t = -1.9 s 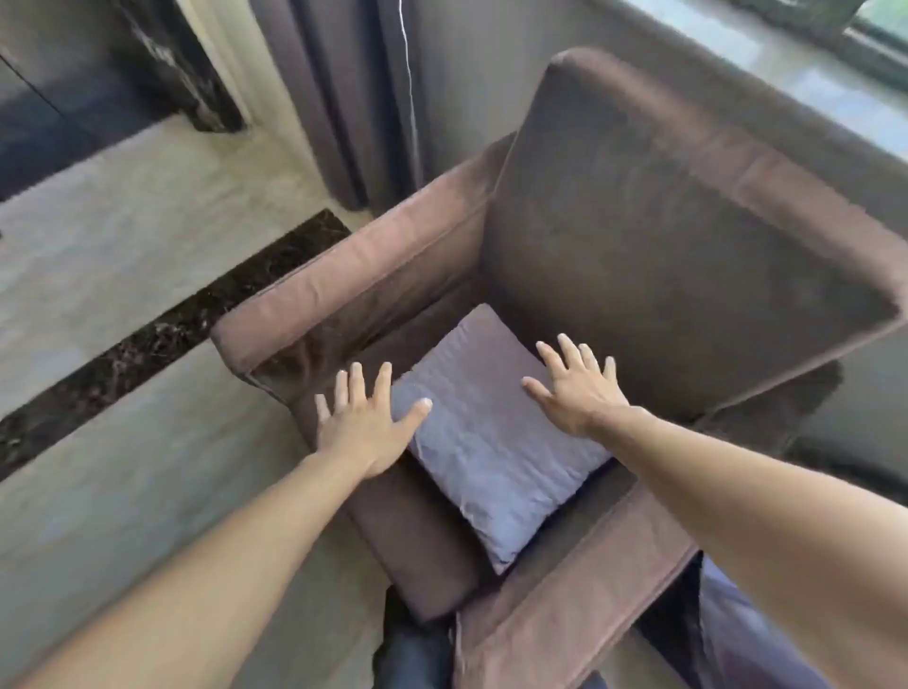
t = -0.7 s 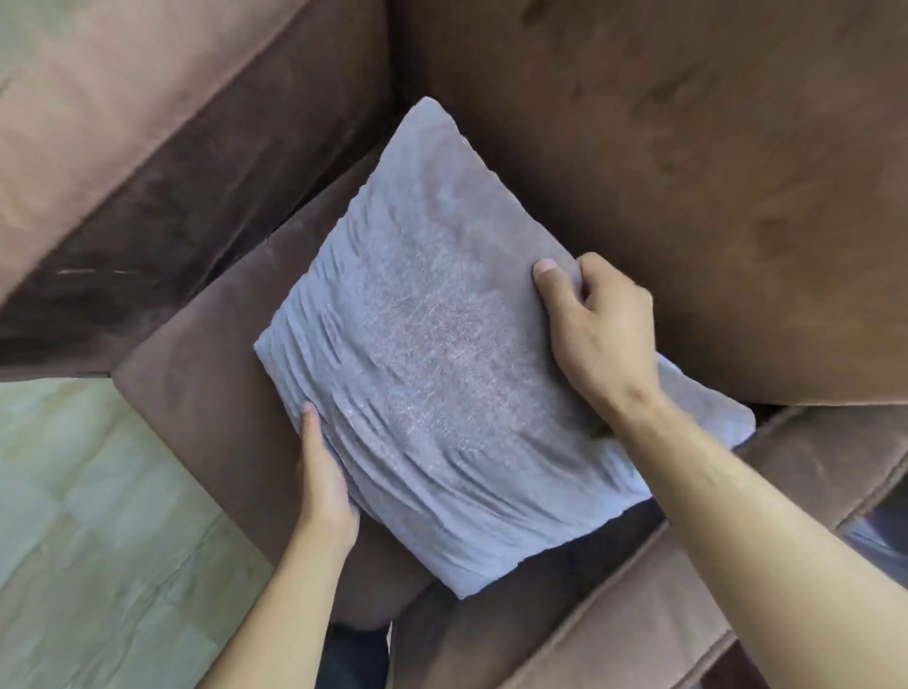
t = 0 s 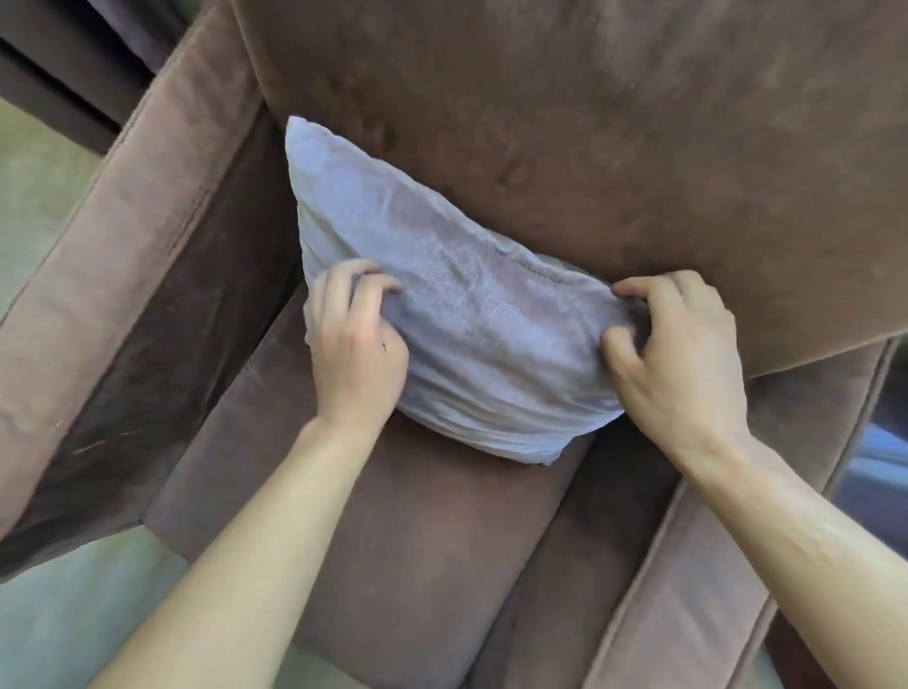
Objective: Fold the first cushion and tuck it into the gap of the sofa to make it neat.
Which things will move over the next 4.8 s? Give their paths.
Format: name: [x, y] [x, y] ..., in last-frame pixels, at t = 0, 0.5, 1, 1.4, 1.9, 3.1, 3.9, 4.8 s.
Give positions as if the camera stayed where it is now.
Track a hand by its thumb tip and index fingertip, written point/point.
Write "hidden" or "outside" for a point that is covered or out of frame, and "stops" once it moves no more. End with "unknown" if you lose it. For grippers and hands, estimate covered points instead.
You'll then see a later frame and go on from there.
wrinkled gray velvet cushion: [461, 315] [512, 318] [490, 299] [460, 300] [463, 310] [486, 311] [444, 326] [487, 288]
left hand: [363, 308]/[388, 278] [337, 168]/[370, 168] [597, 324]/[618, 307] [633, 279]/[629, 293] [658, 318]/[662, 302] [250, 138]/[269, 79] [310, 337]/[317, 338] [303, 363]/[303, 353]
right hand: [634, 330]/[629, 291] [733, 341]/[710, 323] [621, 445]/[620, 405] [544, 455]/[550, 456] [567, 448]/[582, 438] [734, 331]/[726, 313] [302, 128]/[320, 129] [415, 476]/[409, 481]

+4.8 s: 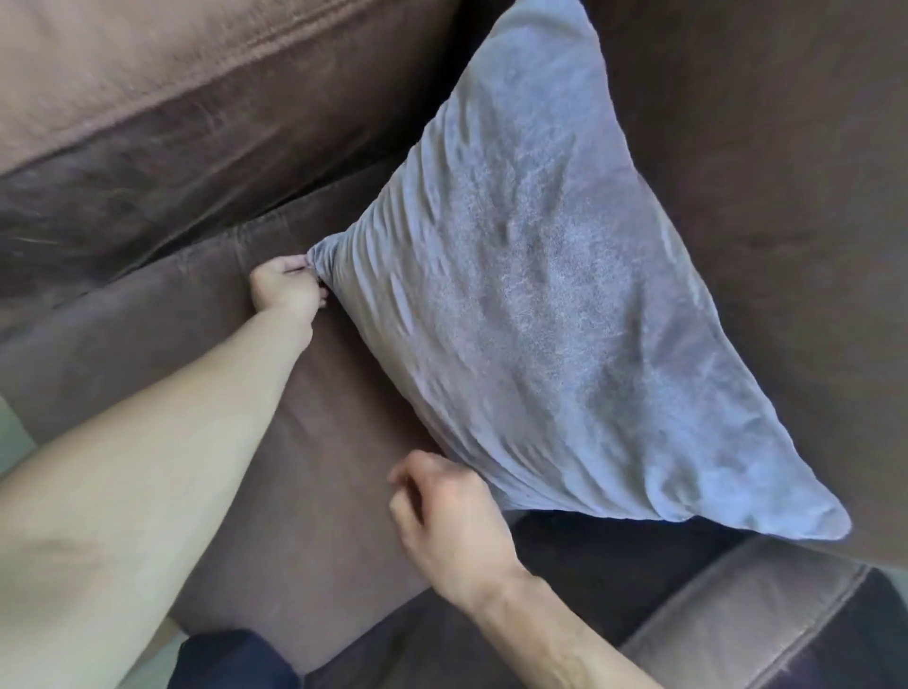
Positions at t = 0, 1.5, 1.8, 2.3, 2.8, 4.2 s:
wrinkled gray velvet cushion: [546, 305] [533, 324] [542, 343] [571, 355] [559, 362] [542, 360]
left hand: [309, 272]/[314, 261] [292, 269]/[303, 261] [360, 179]/[372, 179] [495, 40]/[508, 46] [546, 15]/[554, 35] [559, 281]/[551, 164]
right hand: [415, 485]/[401, 484] [507, 525]/[501, 523] [607, 516]/[619, 494] [835, 516]/[835, 530] [834, 518]/[823, 516] [757, 506]/[775, 469]

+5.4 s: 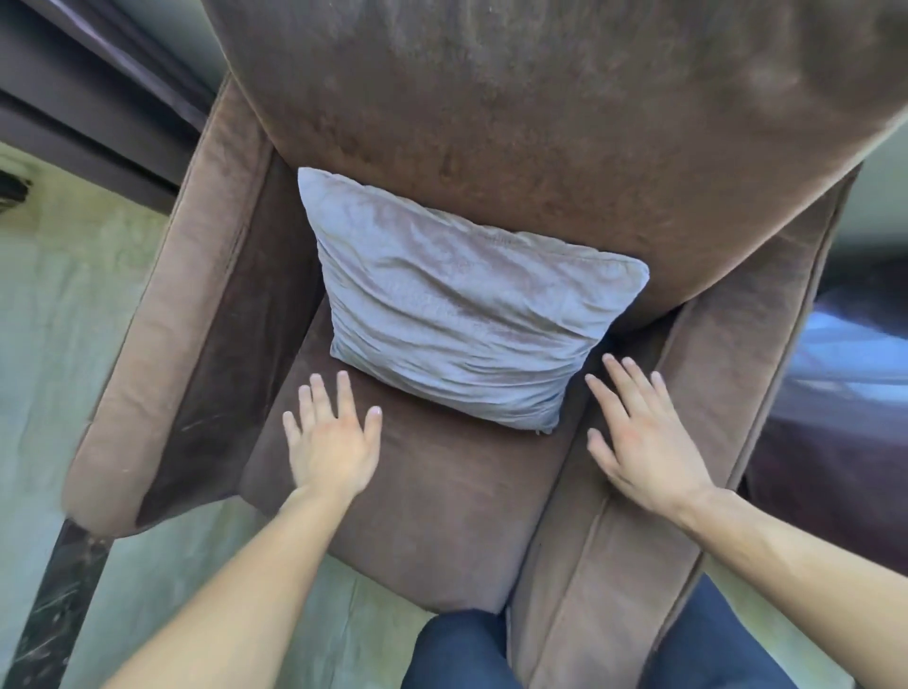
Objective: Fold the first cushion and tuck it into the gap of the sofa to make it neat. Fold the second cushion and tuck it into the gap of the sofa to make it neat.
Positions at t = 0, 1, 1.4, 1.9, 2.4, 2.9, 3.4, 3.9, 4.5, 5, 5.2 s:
left hand: [377, 410]/[340, 375] outside outside outside outside outside outside outside outside outside outside
right hand: [592, 431]/[595, 384] outside outside outside outside outside outside outside outside outside unknown

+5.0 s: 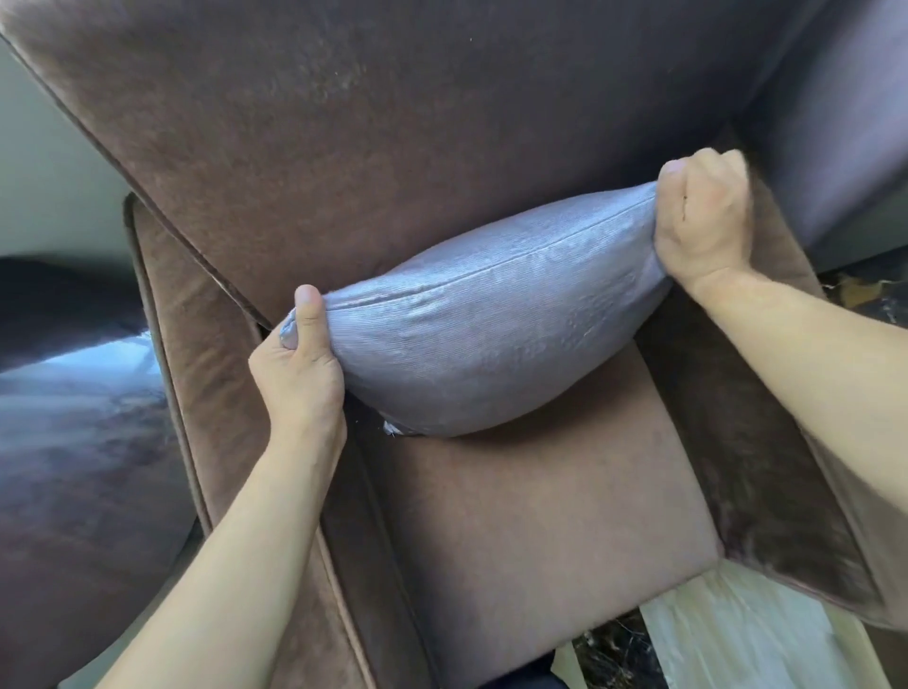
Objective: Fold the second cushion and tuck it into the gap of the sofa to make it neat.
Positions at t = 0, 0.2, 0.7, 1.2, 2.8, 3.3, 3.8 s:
smooth gray satin cushion: [490, 313] [489, 312] [508, 323] [500, 321] [519, 305] [514, 310] [509, 317]
left hand: [305, 284]/[332, 319] [290, 283]/[327, 326] [397, 306]/[357, 279] [306, 266]/[316, 317] [424, 458]/[405, 425] unknown
right hand: [689, 161]/[679, 205] [703, 142]/[694, 201] [518, 246]/[524, 230] [637, 201]/[649, 171] [484, 303]/[504, 245] unknown

